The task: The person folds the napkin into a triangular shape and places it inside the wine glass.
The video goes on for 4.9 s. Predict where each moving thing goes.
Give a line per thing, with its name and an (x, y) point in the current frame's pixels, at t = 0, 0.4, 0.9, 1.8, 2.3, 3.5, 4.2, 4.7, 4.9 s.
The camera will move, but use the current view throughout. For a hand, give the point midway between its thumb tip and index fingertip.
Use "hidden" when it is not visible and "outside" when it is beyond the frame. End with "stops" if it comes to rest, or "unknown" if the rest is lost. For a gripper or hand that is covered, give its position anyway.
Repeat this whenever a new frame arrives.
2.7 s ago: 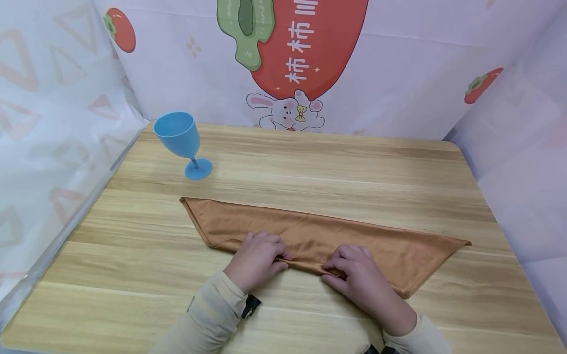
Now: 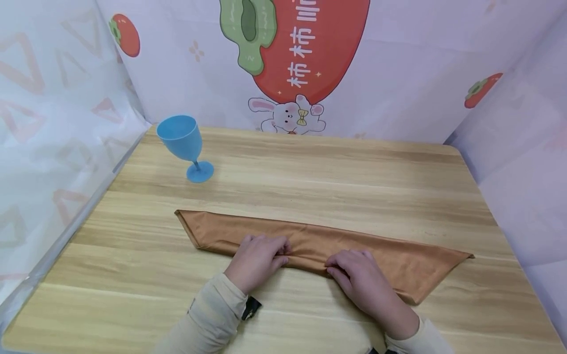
left hand: (289, 261) (288, 270) (288, 277) (290, 275) (289, 273) (287, 275) (285, 273) (286, 271) (286, 269)
right hand: (327, 273) (326, 282) (329, 284) stops

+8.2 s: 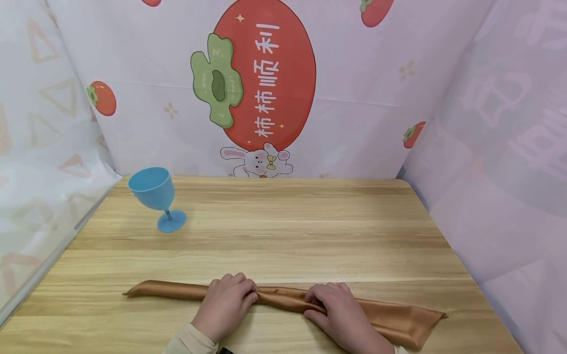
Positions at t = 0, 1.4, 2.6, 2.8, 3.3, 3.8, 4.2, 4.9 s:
brown satin napkin: (283, 298) (282, 300) (281, 300) (282, 300) (283, 302) (287, 304) (287, 307) (287, 312)
left hand: (257, 301) (256, 299) (259, 302) (258, 301) (260, 300) (272, 312) (275, 314) (278, 320)

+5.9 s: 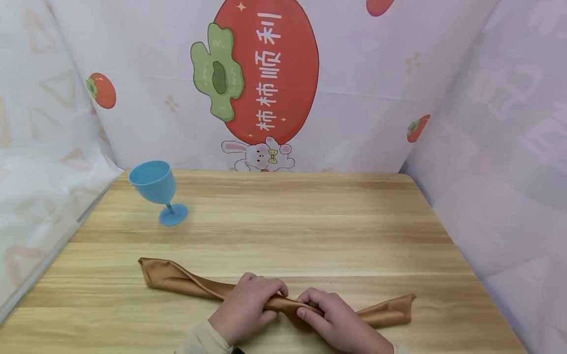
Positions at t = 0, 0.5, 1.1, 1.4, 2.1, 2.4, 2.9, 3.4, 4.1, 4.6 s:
brown satin napkin: (287, 307) (283, 290) (285, 274) (290, 271) (298, 266) (297, 260) (300, 246) (307, 251) stops
left hand: (284, 307) (281, 284) (283, 264) (286, 253) (295, 223) (296, 212) (306, 203) (302, 207) (304, 231) (308, 234)
right hand: (298, 315) (300, 307) (303, 299) (304, 293) (302, 269) (301, 252) (289, 251) (290, 257) (290, 251) (304, 253)

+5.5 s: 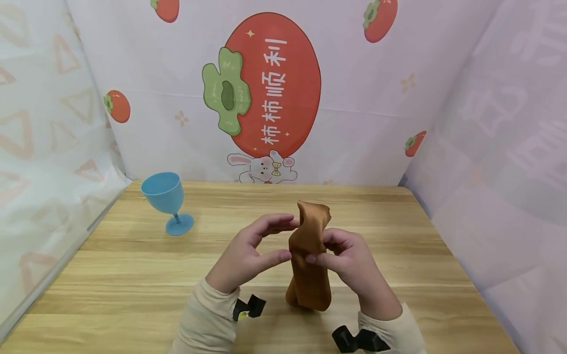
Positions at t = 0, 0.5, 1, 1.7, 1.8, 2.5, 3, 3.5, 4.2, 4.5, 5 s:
left hand: (294, 237) (282, 229) (270, 221) (252, 213) (249, 212) (233, 206) (224, 203) (212, 200) (190, 195) (181, 194) (167, 191)

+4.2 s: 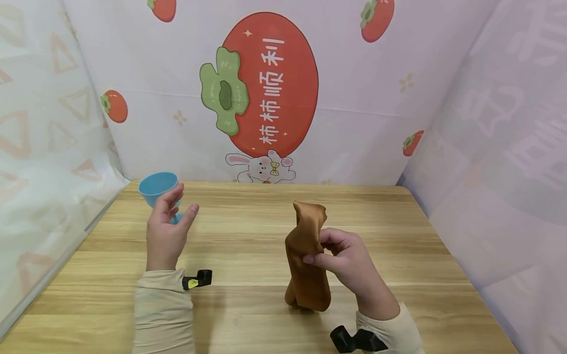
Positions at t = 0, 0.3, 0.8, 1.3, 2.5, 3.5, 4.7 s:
blue plastic wine glass: (164, 200) (164, 200) (164, 200) (164, 200) (167, 199) (169, 197) (198, 196)
left hand: (188, 195) (178, 193) (165, 190) (154, 186) (149, 187) (152, 186) (183, 183)

